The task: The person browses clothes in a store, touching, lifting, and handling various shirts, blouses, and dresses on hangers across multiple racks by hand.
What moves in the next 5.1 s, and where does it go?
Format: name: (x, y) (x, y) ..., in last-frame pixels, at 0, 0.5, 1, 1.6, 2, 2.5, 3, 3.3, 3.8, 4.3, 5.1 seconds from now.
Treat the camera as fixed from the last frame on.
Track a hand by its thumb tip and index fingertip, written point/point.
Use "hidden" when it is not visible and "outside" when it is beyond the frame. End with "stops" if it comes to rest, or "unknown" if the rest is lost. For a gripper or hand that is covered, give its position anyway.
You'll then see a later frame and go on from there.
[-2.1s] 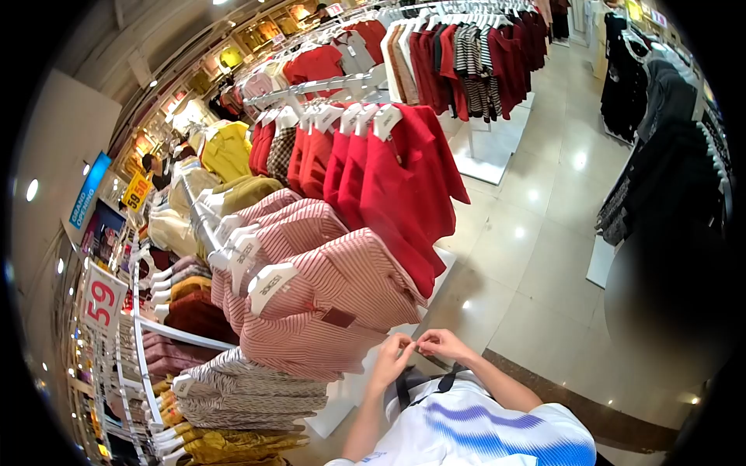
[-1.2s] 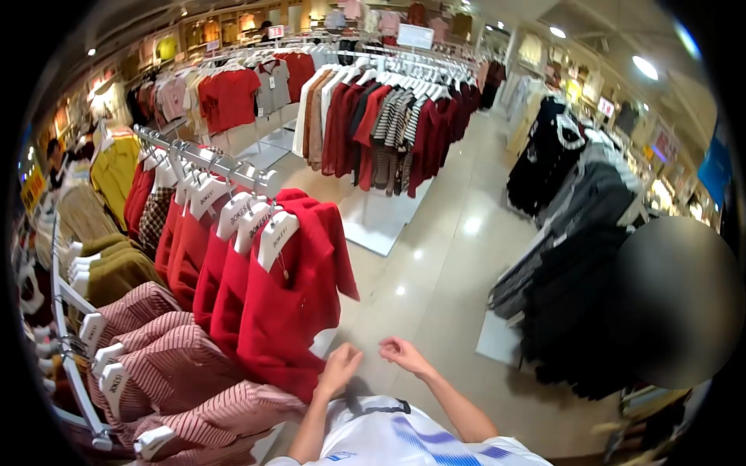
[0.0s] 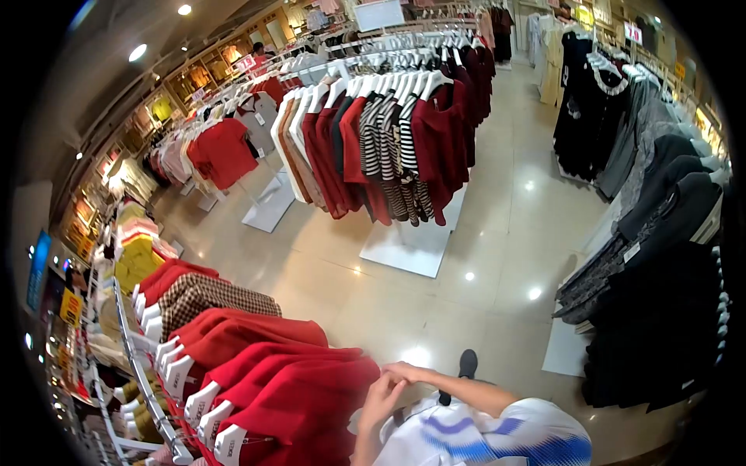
burgundy short-sleeved top: (437, 149) (437, 149) (437, 149) (438, 143) (442, 137) (437, 141) (433, 146) (432, 155) (437, 155) (442, 146) (450, 138)
left hand: (403, 381)/(399, 380) (466, 254)/(464, 256) (443, 158)/(433, 157) (439, 151)/(438, 154) (455, 155)/(451, 153) (421, 165)/(411, 167) (417, 158)/(410, 160) (418, 167)/(407, 168) (424, 169)/(412, 169) (423, 162)/(412, 164) (438, 159)/(436, 164)
right hand: (384, 371)/(384, 371) (468, 291)/(467, 289) (481, 242)/(479, 243) (457, 158)/(455, 154) (448, 135)/(448, 135) (473, 97)/(471, 92) (465, 113)/(463, 106) (462, 124)/(459, 117) (464, 126)/(466, 126) (473, 119)/(470, 119) (482, 132)/(483, 130)

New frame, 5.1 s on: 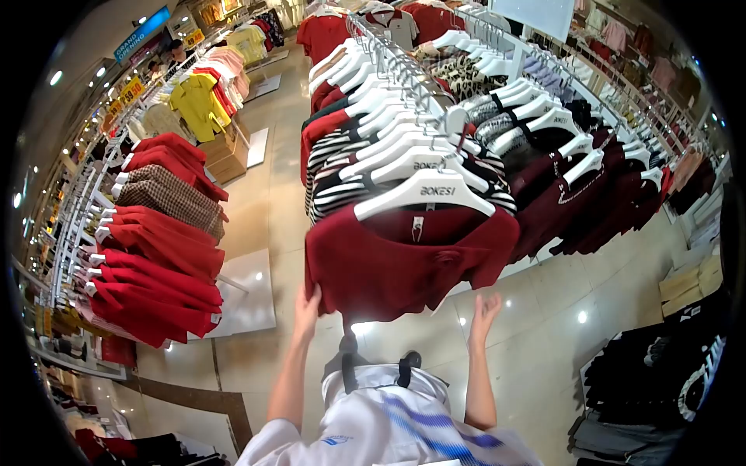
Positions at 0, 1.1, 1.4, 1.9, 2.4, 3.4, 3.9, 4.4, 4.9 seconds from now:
burgundy short-sleeved top: (408, 266) (368, 264) (366, 272) (365, 283) (358, 271) (374, 247) (376, 238) stops
black-and-white striped top: (340, 196) (340, 196) (340, 196) (340, 196) (310, 223) (314, 246) (307, 231) (337, 220) (331, 206)
black floral top: (326, 204) (326, 204) (326, 204) (326, 204) (326, 204) (335, 218) (316, 239) (334, 244) (352, 221)
maroon striped top with colorful print: (329, 194) (329, 194) (329, 194) (329, 194) (329, 194) (329, 194) (329, 194) (327, 209) (341, 213)
left hand: (318, 282)/(321, 281) (310, 318)/(315, 307) (306, 305)/(305, 294) (308, 247)/(304, 242) (295, 257)/(286, 253) (310, 234)/(306, 236) (294, 271)/(295, 267) (296, 227)/(292, 216) (303, 250)/(306, 246)
right hand: (481, 297)/(496, 292) (324, 298)/(327, 288) (335, 300)/(333, 297) (347, 309)/(340, 320) (333, 289)/(335, 290) (313, 278)/(317, 273) (296, 259)/(304, 255) (320, 254)/(323, 248) (303, 236)/(321, 237)

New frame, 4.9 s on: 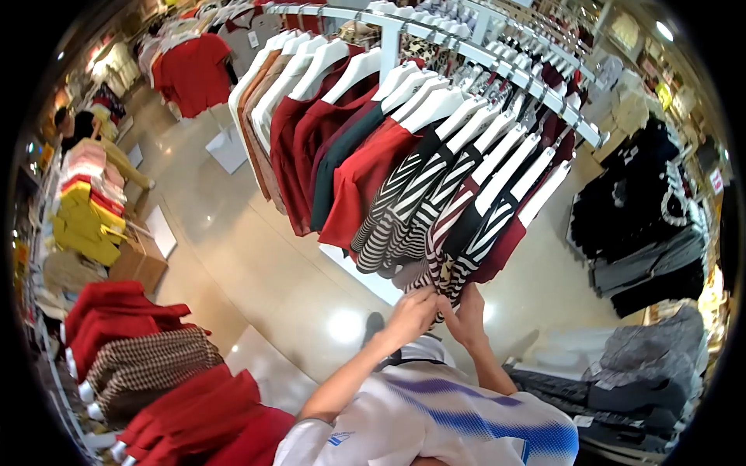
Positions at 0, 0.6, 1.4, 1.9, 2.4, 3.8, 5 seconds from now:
burgundy short-sleeved top: (504, 247) (504, 247) (504, 247) (504, 247) (504, 247) (504, 247) (550, 225)
black-and-white striped top: (478, 247) (484, 242) (481, 244) (495, 249) (500, 252) (571, 215) (571, 215)
black floral top: (457, 247) (451, 250) (441, 252) (430, 236) (430, 236) (430, 236) hidden
maroon striped top with colorful print: (437, 247) (443, 234) (442, 241) (448, 222) (446, 216) (382, 364) (580, 284)
left hand: (435, 309)/(435, 303) (390, 239)/(377, 223) (484, 197)/(480, 177) (502, 169)/(494, 150) (509, 157)/(500, 149) (303, 373)/(307, 356) (568, 211)/(570, 177)
right hand: (439, 296)/(454, 283) (445, 292)/(458, 294) (443, 288)/(456, 289) (456, 294)/(468, 293) (471, 301)/(478, 298) (473, 331)/(481, 315) (592, 246)/(598, 238)

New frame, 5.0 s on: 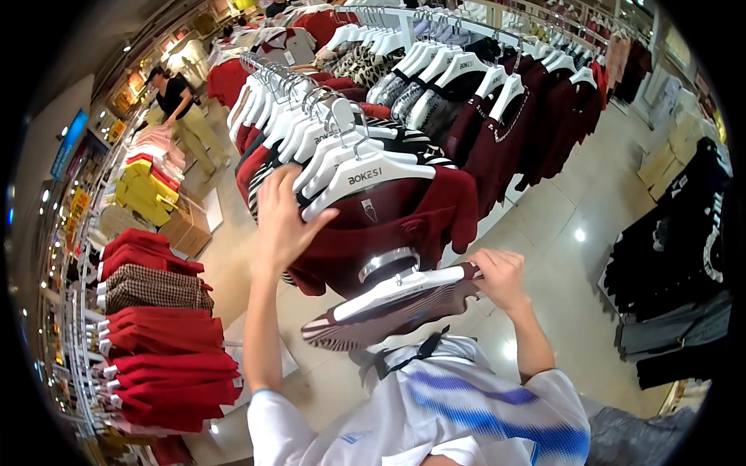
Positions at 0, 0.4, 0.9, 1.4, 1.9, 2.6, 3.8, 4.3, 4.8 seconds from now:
burgundy short-sleeved top: (385, 233) (385, 236) (368, 224) (301, 228) (280, 231) stops
maroon striped top with colorful print: (396, 315) (431, 303) (422, 301) (401, 263) (380, 251) (385, 250) (376, 239) (307, 258) (307, 258)
left hand: (332, 208)/(299, 169) (345, 191)/(319, 152) (315, 173)/(307, 152) (319, 186)/(301, 154) (312, 234)/(295, 216) (294, 242)/(277, 226) (296, 284)/(296, 283) (264, 270)/(263, 272) (249, 173)/(242, 163)
right hand: (473, 276)/(476, 265) (500, 280)/(505, 274) (490, 281)/(494, 268) (457, 185)/(467, 172) (414, 168)/(422, 156) (442, 188)/(448, 169) (474, 222)/(473, 218) (425, 317)/(425, 319) (397, 321)/(397, 323)

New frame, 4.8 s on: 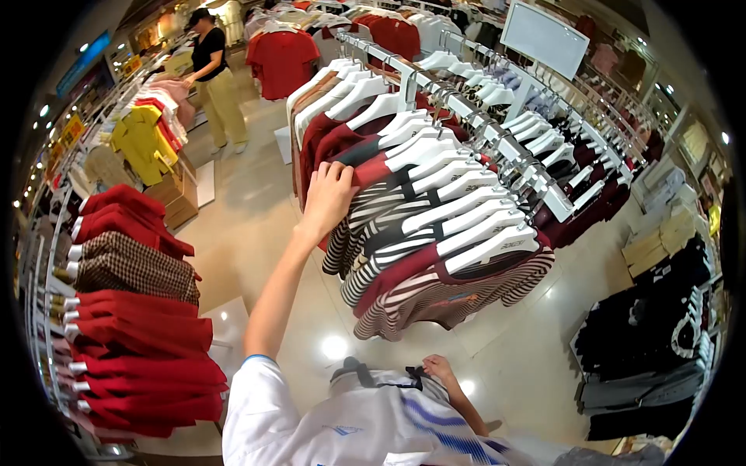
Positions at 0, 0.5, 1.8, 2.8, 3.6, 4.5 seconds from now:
red buttoned blouse: (367, 175) (363, 191) (355, 193) (340, 187) (193, 250) (270, 220)
left hand: (357, 187)/(352, 171) (351, 209)/(346, 185) (337, 206)/(331, 191) (362, 154)/(355, 144) (116, 252)/(112, 238) (249, 245)/(246, 228)
right hand: (426, 361)/(425, 362) (410, 362)/(409, 365) (429, 387)/(429, 388) (425, 375)/(425, 377) (270, 359)/(266, 350) (252, 228)/(269, 205)

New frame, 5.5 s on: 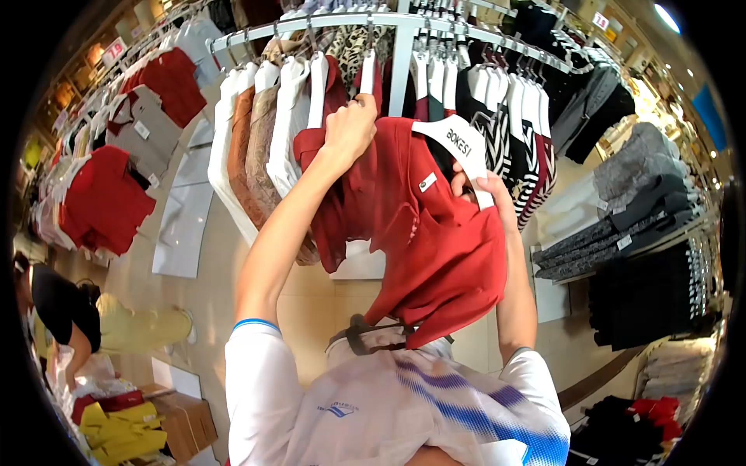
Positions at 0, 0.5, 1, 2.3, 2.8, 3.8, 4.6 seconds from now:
red buttoned blouse: (431, 233) (411, 200) (372, 171) (336, 178) (348, 184) (353, 184) (363, 187)
left hand: (370, 117)/(361, 97) (339, 118)/(325, 102) (344, 116)/(324, 103) (314, 196)/(305, 195) (375, 277)/(371, 268) (346, 260)/(347, 258) (360, 245)/(348, 233)
right hand: (483, 179)/(457, 168) (415, 103)/(403, 104) (364, 80)/(361, 88) (353, 231)/(354, 227) (397, 246)/(387, 246) (386, 243)/(384, 245) (399, 243)/(397, 248)

